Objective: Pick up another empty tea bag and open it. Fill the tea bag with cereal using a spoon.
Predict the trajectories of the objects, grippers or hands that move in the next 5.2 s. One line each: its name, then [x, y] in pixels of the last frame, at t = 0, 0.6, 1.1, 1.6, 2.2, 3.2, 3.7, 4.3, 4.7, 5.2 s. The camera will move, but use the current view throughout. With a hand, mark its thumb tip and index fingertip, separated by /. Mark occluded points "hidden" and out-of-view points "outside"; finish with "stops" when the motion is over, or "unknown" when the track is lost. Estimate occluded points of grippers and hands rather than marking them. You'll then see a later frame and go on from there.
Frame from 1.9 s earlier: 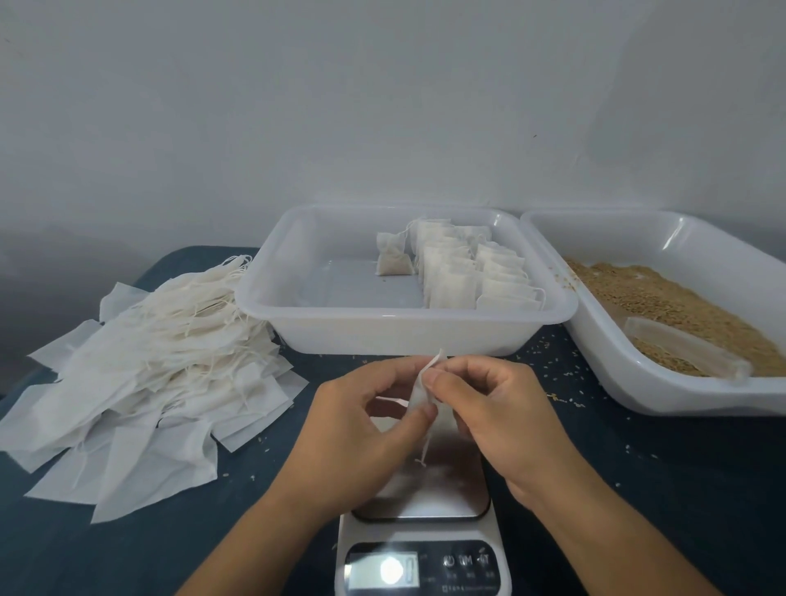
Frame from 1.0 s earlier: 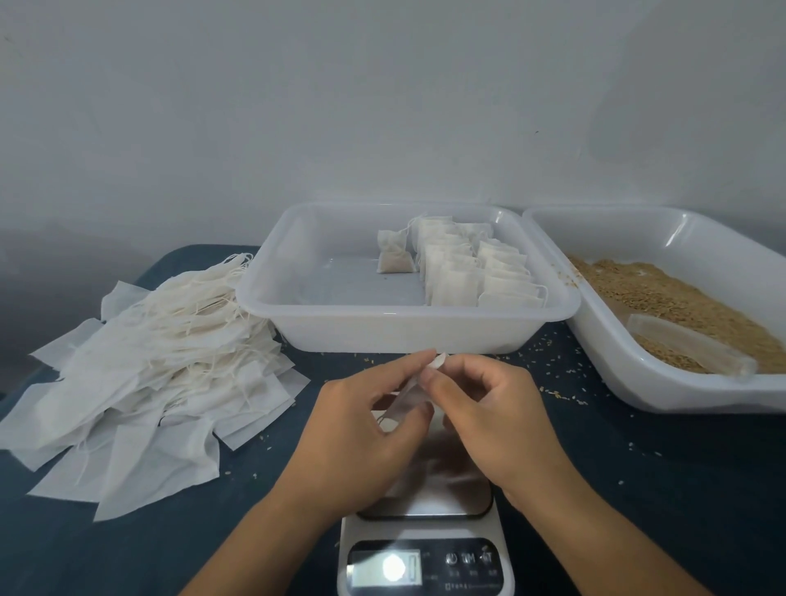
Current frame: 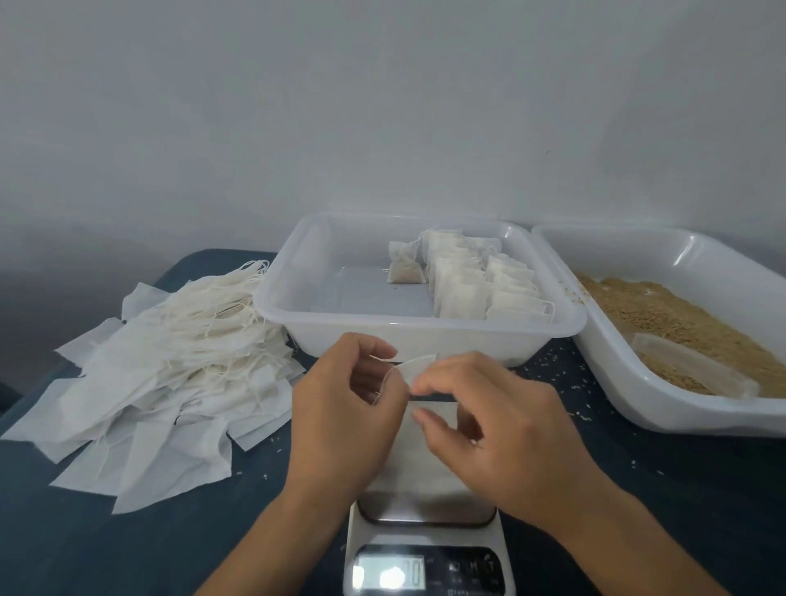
white drawstring tea bag: [411, 375] [443, 375] [481, 371] [484, 401] [499, 379] [491, 379] [487, 374] [470, 357] [460, 359] [469, 372]
clear plastic scoop: [690, 364] [690, 364] [690, 364] [690, 364] [690, 364] [691, 346] [672, 316] [654, 265] [586, 344] [570, 347]
left hand: [395, 373]/[395, 358] [471, 401]/[474, 339] [512, 416]/[529, 389] [507, 436]/[525, 402] [523, 415]/[523, 386] [518, 405]/[509, 390] [518, 401]/[500, 377] [490, 375]/[476, 353] [480, 375]/[467, 356] [492, 387]/[474, 364]
right hand: [420, 409]/[420, 391] [462, 372]/[474, 372] [498, 398]/[488, 401] [507, 407]/[551, 431] [656, 268]/[638, 262] [765, 351]/outside [700, 328]/[726, 349] [738, 286]/[712, 322] [688, 348]/[691, 373] [662, 337]/[670, 345]

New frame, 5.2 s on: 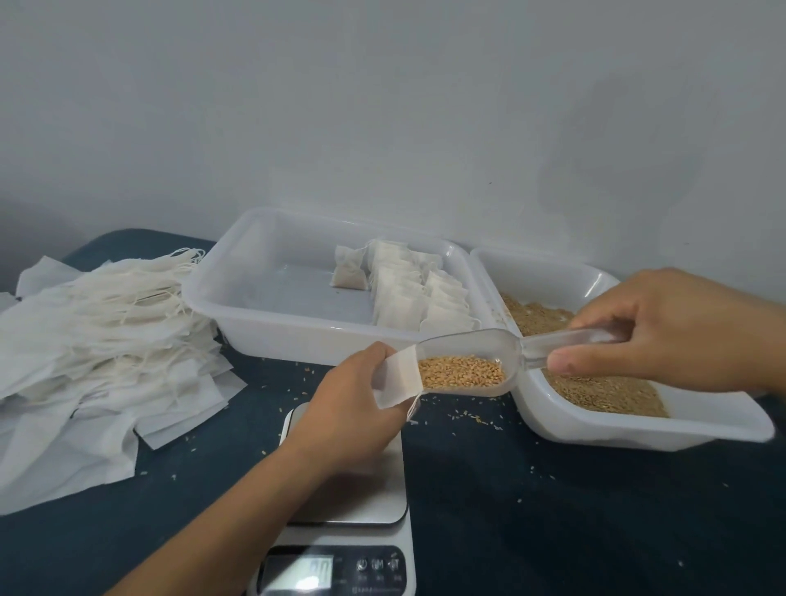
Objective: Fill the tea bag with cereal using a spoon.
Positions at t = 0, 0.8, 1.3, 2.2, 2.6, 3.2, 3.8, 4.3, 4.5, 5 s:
white drawstring tea bag: [397, 379] [400, 376] [398, 372] [401, 377] [512, 317] [574, 325] [580, 327] [577, 310] [576, 302] [593, 251]
clear plastic scoop: [481, 361] [485, 342] [503, 338] [392, 271] [533, 210] [610, 240] [616, 245] [626, 203] [571, 174] [702, 83]
left hand: [417, 394]/[402, 372] [418, 397]/[404, 384] [419, 388]/[409, 369] [429, 391]/[420, 397] [515, 342]/[508, 339] [563, 334]/[554, 334] [571, 336]/[556, 338] [582, 342]/[584, 337] [602, 320]/[615, 308] [612, 227]/[640, 239]
right hand: [552, 359]/[563, 366] [557, 331]/[572, 333] [592, 337]/[593, 346] [433, 388]/[436, 364] [523, 310]/[556, 320] [585, 318]/[599, 329] [585, 324]/[611, 333] [586, 295]/[608, 308] [575, 271]/[607, 273] [636, 195]/[676, 203]

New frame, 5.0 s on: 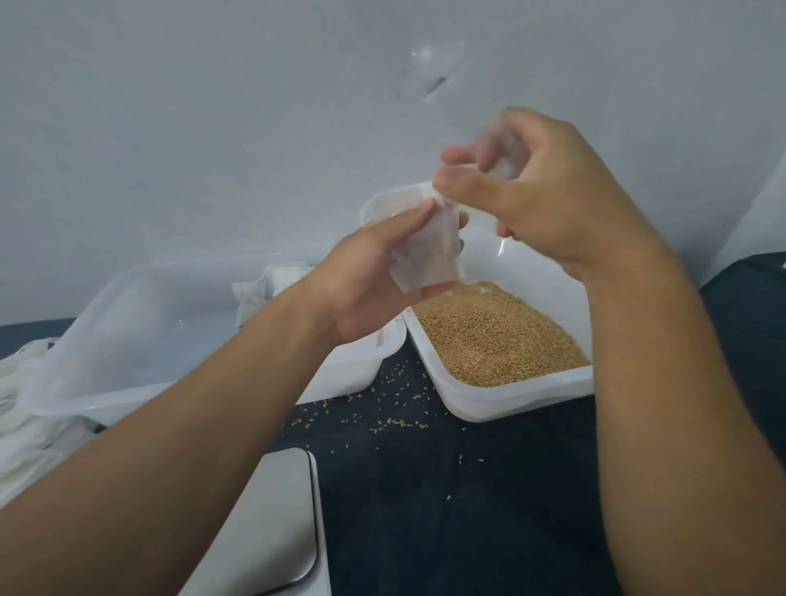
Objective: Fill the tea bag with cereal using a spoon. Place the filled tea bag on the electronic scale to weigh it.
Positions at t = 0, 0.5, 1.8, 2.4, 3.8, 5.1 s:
white drawstring tea bag: [421, 240] [329, 251] [240, 498] [240, 498] [234, 416] [248, 427]
clear plastic scoop: [424, 55] [354, 64] [276, 322] [334, 312] [151, 300] [184, 320]
left hand: [438, 209]/[467, 215] [339, 223]/[360, 206] [151, 447]/[152, 438] [141, 441]/[146, 454] [275, 441]/[267, 443] [269, 437]/[233, 468]
right hand: [436, 175]/[476, 174] [362, 206]/[404, 205] [304, 409]/[325, 418] [349, 384]/[359, 380] [225, 383]/[260, 365] [262, 406]/[271, 389]

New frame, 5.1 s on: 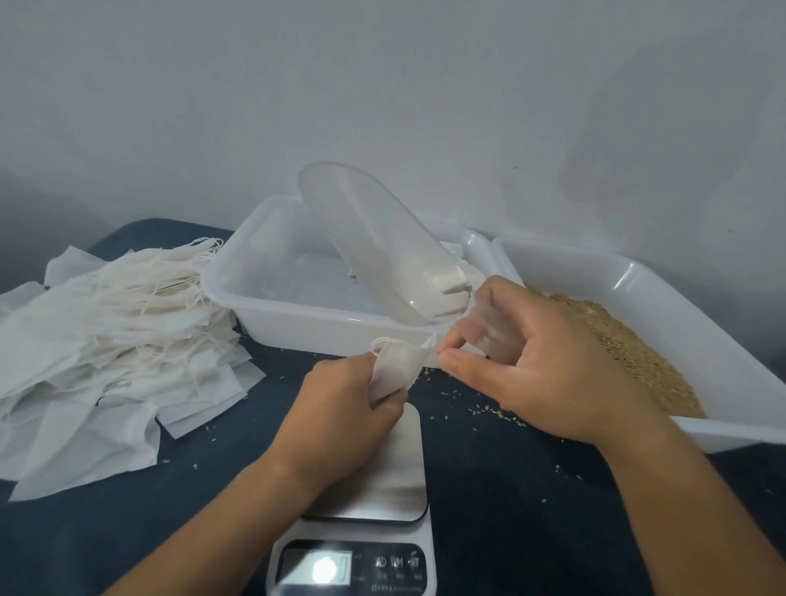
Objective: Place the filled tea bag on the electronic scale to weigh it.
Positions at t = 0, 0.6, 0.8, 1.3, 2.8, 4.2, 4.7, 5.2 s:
white drawstring tea bag: [398, 370] [411, 392] [413, 377] [407, 370] [409, 390] [403, 377] [396, 371] [395, 376]
clear plastic scoop: [397, 254] [393, 268] [437, 246] [422, 255] [604, 371] [484, 345] [514, 310] [613, 378]
left hand: [398, 386]/[368, 402] [423, 374]/[415, 416] [409, 362]/[400, 399] [412, 363]/[410, 369] [425, 408]/[410, 400] [377, 393]/[367, 403] [383, 392]/[366, 402] [402, 401]/[394, 399]
right hand: [440, 355]/[465, 342] [423, 350]/[467, 346] [444, 344]/[483, 342] [438, 356]/[480, 348] [616, 372]/[655, 392] [545, 336]/[516, 311] [594, 286]/[576, 272] [634, 380]/[669, 399]

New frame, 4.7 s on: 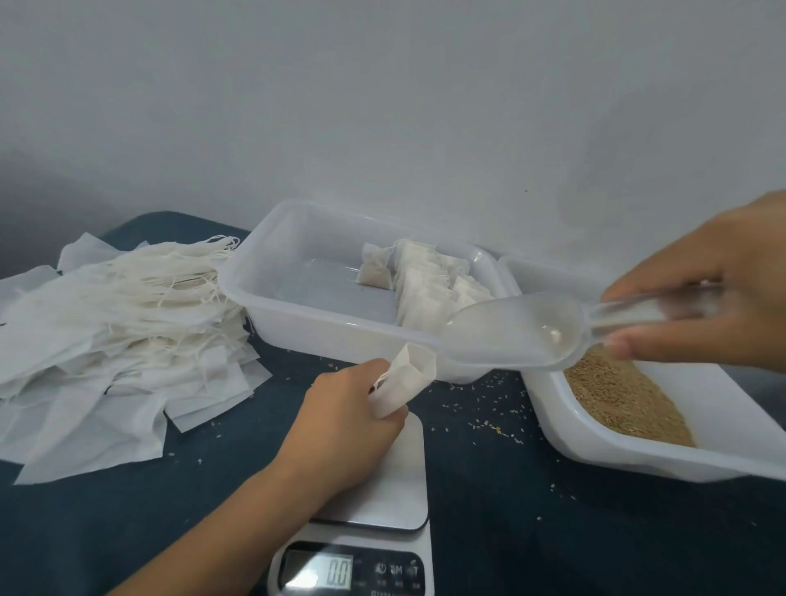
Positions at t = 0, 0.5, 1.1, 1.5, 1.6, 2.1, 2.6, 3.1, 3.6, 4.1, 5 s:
white drawstring tea bag: [404, 381] [401, 386] [399, 386] [400, 379] [401, 379] [400, 382] [393, 373] [391, 391] [366, 438] stops
clear plastic scoop: [534, 331] [611, 402] [627, 297] [522, 365] [512, 371] [482, 316] [460, 275] [437, 264] [379, 332] [490, 298] [487, 283]
left hand: [391, 400]/[375, 409] [410, 411]/[402, 408] [400, 405]/[390, 406] [381, 395]/[367, 404] [378, 397]/[368, 405] [384, 401]/[373, 405] [422, 420]/[421, 404] [383, 394]/[383, 366] [338, 416]/[347, 382] [280, 341]/[276, 337] [370, 401]/[368, 381]
right hand: [615, 315]/[594, 299] [632, 406]/[665, 426] [660, 327]/[646, 346] [603, 394]/[575, 361] [598, 391]/[563, 358] unknown

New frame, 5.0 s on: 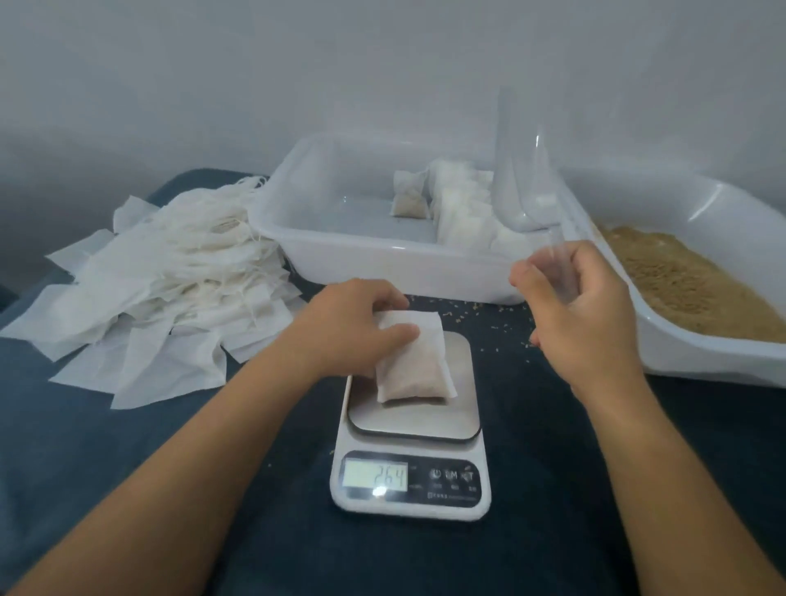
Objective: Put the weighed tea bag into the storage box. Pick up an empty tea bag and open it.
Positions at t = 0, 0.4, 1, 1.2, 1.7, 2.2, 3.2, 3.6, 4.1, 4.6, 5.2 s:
white drawstring tea bag: [413, 356] [434, 245] [420, 189] [417, 197] stops
clear plastic scoop: [528, 178] [563, 168] [591, 158] [597, 155] hidden hidden hidden hidden hidden hidden hidden
white drawstring tea bag: hidden hidden hidden hidden hidden hidden [100, 313] [263, 275] [420, 293] [451, 300] [413, 282]
left hand: [411, 326]/[408, 308] [450, 226]/[436, 237] [427, 164]/[416, 172] [415, 174]/[408, 179] unknown
right hand: [520, 262]/[529, 267] [545, 252]/[551, 258] [568, 226]/[574, 231] [568, 237]/[569, 235] unknown

